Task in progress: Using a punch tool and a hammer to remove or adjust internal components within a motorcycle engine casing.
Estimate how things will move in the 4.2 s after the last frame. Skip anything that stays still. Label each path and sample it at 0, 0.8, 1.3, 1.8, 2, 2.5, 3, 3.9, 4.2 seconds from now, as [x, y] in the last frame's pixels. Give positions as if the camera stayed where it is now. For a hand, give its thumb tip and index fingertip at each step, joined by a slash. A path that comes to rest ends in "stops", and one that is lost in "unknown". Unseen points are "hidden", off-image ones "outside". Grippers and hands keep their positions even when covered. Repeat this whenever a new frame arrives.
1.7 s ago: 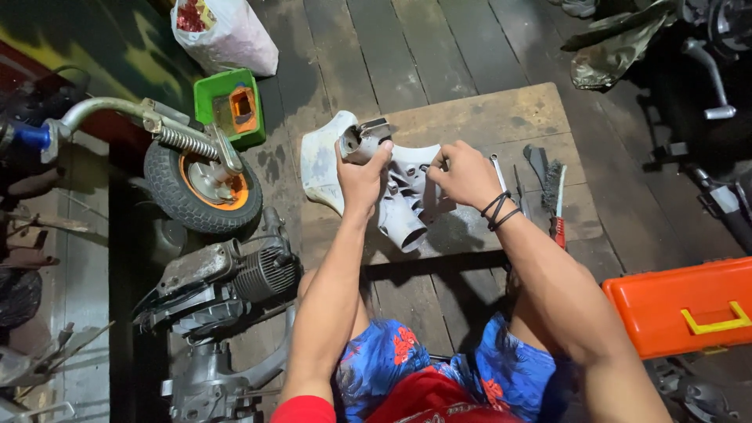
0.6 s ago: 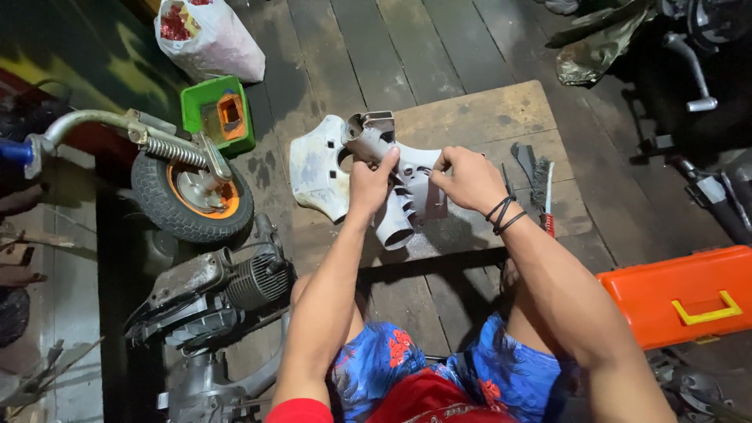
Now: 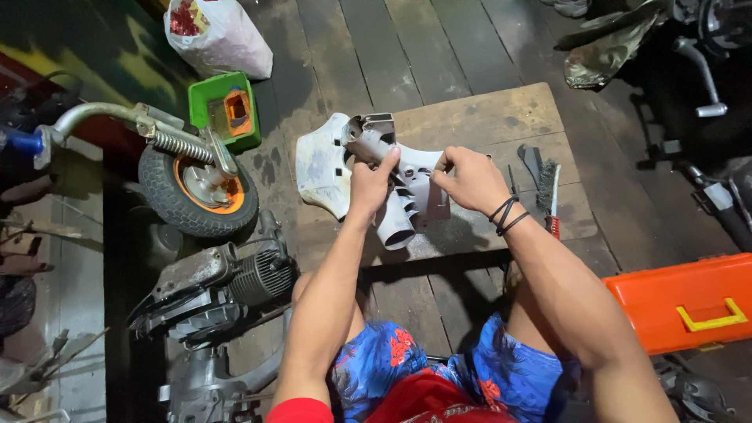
grey metal casing with tubular ends: [397, 184] [370, 191] [384, 183] [390, 183] [390, 183] [391, 184] [390, 183] [392, 182] [397, 182]
left hand: [406, 148]/[386, 158] [350, 149]/[335, 157] [381, 146]/[358, 151] [392, 149]/[370, 160] stops
right hand: [436, 176]/[442, 174] [403, 187]/[405, 185] [422, 183]/[426, 181] [432, 185]/[435, 183] [430, 186]/[433, 182] [430, 186]/[434, 184] [429, 185]/[432, 182] [427, 175]/[424, 169] [458, 139]/[455, 131]

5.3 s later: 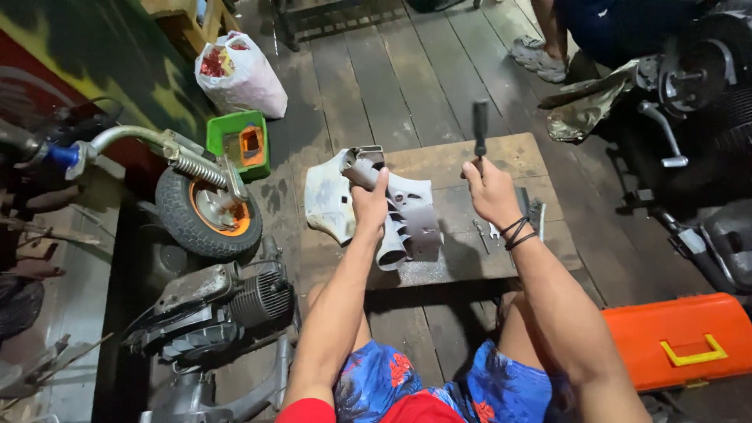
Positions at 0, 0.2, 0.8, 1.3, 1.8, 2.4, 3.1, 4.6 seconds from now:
black-handled punch tool: [481, 143] [460, 149] [473, 137] [449, 154] [441, 157] [453, 157] [446, 157] [434, 184]
left hand: [388, 166]/[371, 183] [392, 171]/[369, 183] [391, 156]/[367, 168] [392, 154]/[357, 169] [390, 147]/[361, 167] [395, 153]/[366, 170] [398, 156]/[375, 170] [404, 159]/[387, 177]
right hand: [466, 164]/[468, 181] [471, 165]/[462, 182] [449, 164]/[448, 160] [416, 173]/[424, 176] [414, 175]/[419, 175] [419, 175]/[421, 176] [420, 176]/[427, 181] [409, 186]/[428, 189]

